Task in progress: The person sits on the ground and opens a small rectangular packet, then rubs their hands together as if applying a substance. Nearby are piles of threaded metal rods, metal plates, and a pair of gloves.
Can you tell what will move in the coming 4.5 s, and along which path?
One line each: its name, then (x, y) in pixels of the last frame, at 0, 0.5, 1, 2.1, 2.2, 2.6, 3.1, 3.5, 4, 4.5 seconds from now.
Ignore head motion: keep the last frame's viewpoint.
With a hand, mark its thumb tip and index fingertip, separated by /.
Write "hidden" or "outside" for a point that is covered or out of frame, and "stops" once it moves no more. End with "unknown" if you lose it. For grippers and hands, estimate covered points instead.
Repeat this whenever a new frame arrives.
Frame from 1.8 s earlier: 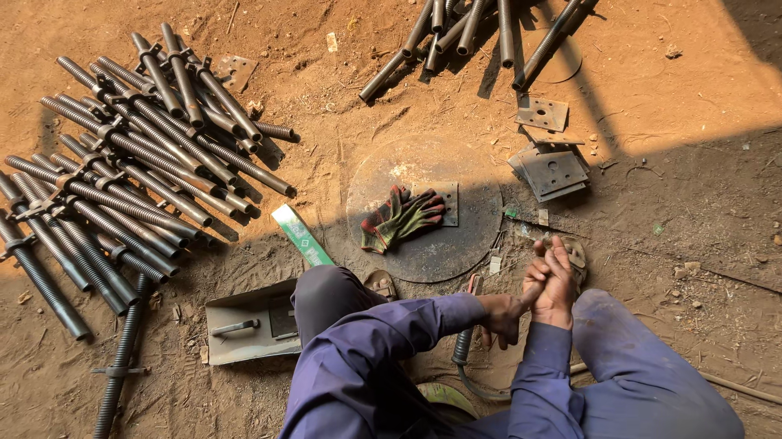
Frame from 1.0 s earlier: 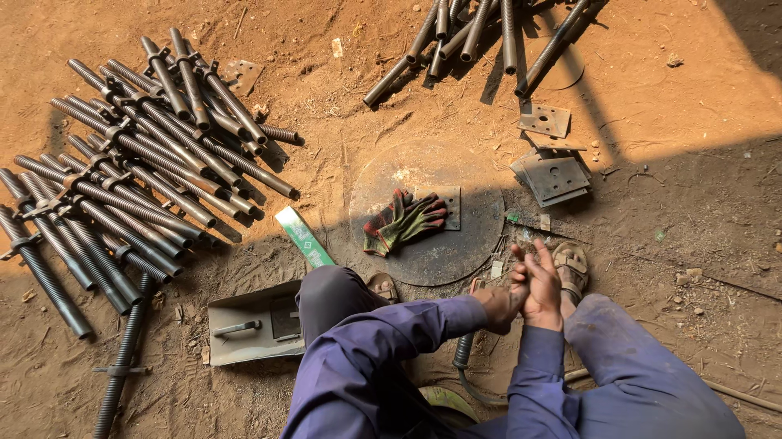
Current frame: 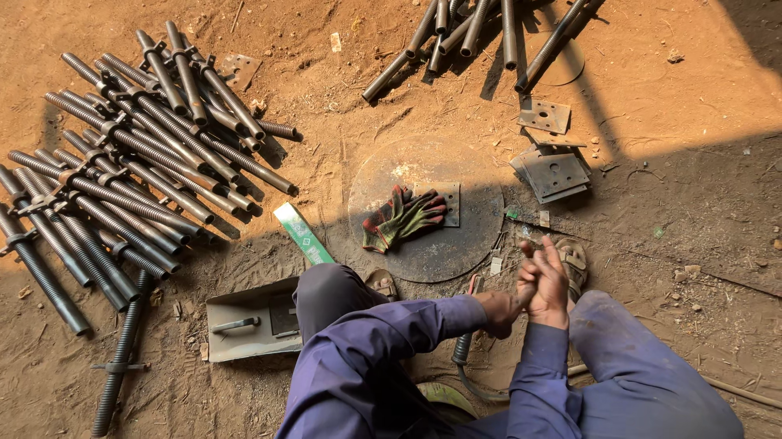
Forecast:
left hand: (500, 323)/(515, 304) (503, 341)/(510, 328) (504, 334)/(525, 294) (503, 299)/(505, 282) (500, 306)/(502, 292) (499, 301)/(501, 288) (498, 306)/(504, 291) (498, 303)/(501, 291) (499, 307)/(500, 294) (500, 308)/(500, 302)
right hand: (542, 246)/(546, 228) (547, 246)/(552, 227) (545, 247)/(550, 228) (519, 249)/(530, 232) (518, 250)/(530, 232) (519, 250)/(531, 234) (518, 250)/(528, 231) (516, 249)/(527, 231) (519, 251)/(529, 232) (525, 249)/(533, 232)

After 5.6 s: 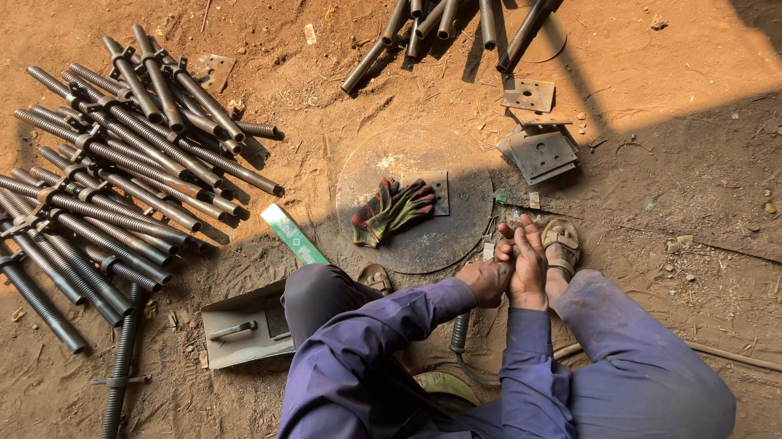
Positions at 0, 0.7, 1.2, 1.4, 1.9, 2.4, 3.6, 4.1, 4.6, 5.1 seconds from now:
left hand: (496, 288)/(500, 269) (497, 316)/(519, 274) (492, 310)/(501, 292) (489, 282)/(489, 276) (491, 298)/(494, 286) (494, 315)/(506, 287) (532, 323)/(538, 240) (534, 312)/(541, 250) (512, 250)/(504, 211) (459, 221)/(485, 214)
right hand: (522, 229)/(523, 214) (540, 228)/(542, 208) (532, 230)/(538, 211) (504, 237)/(513, 217) (514, 236)/(521, 217) (529, 233)/(535, 213) (572, 239)/(536, 211) (564, 240)/(516, 211) (573, 241)/(522, 197) (592, 261)/(543, 202)

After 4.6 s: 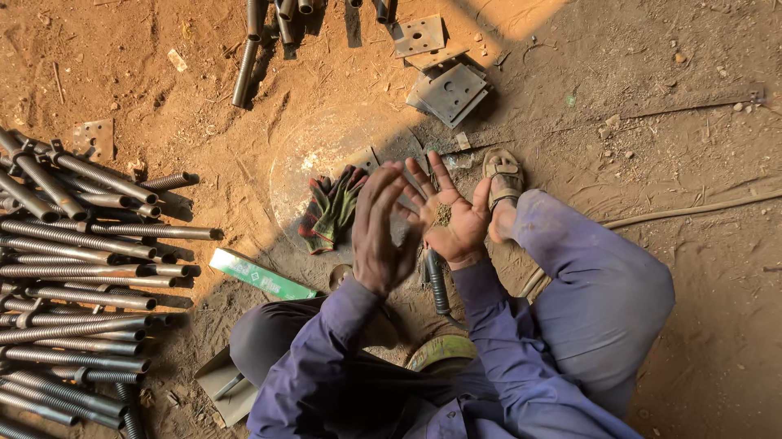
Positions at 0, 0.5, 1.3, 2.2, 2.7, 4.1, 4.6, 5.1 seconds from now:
small clump of brown flakes: (442, 215) (453, 215) (436, 233) (408, 230) (379, 223) (440, 226) (426, 234) (413, 240)
left hand: (421, 219)/(399, 183) (377, 203)/(404, 182) (428, 212)/(449, 181) (372, 200)/(416, 175) (330, 201)/(373, 163) (323, 225)/(355, 175) (476, 245)/(442, 167) (436, 274)/(385, 189)
right hand: (492, 177)/(430, 152) (514, 191)/(450, 150) (503, 215)/(460, 152) (554, 213)/(481, 168) (505, 176)/(466, 149) (495, 178)/(420, 170) (462, 188)/(392, 176) (448, 190)/(388, 178)

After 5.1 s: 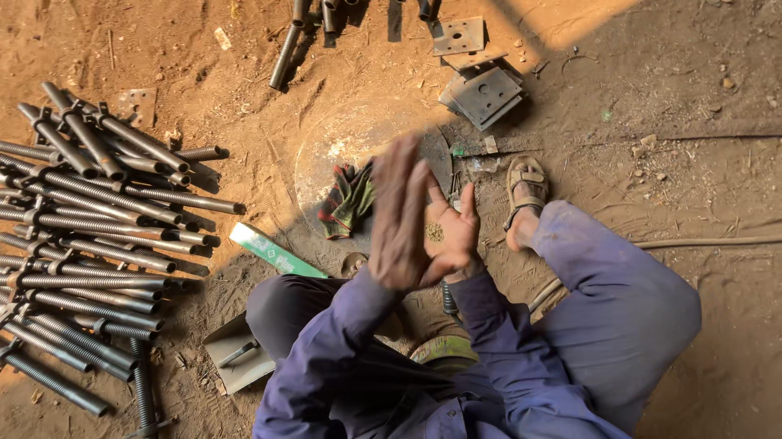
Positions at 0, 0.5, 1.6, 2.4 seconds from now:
left hand: (457, 262)/(416, 173) (471, 287)/(453, 208) (454, 240)/(449, 229) (448, 233)/(447, 227)
right hand: (475, 186)/(416, 167) (482, 175)/(423, 175) (478, 177)/(431, 161) (471, 178)/(429, 170)

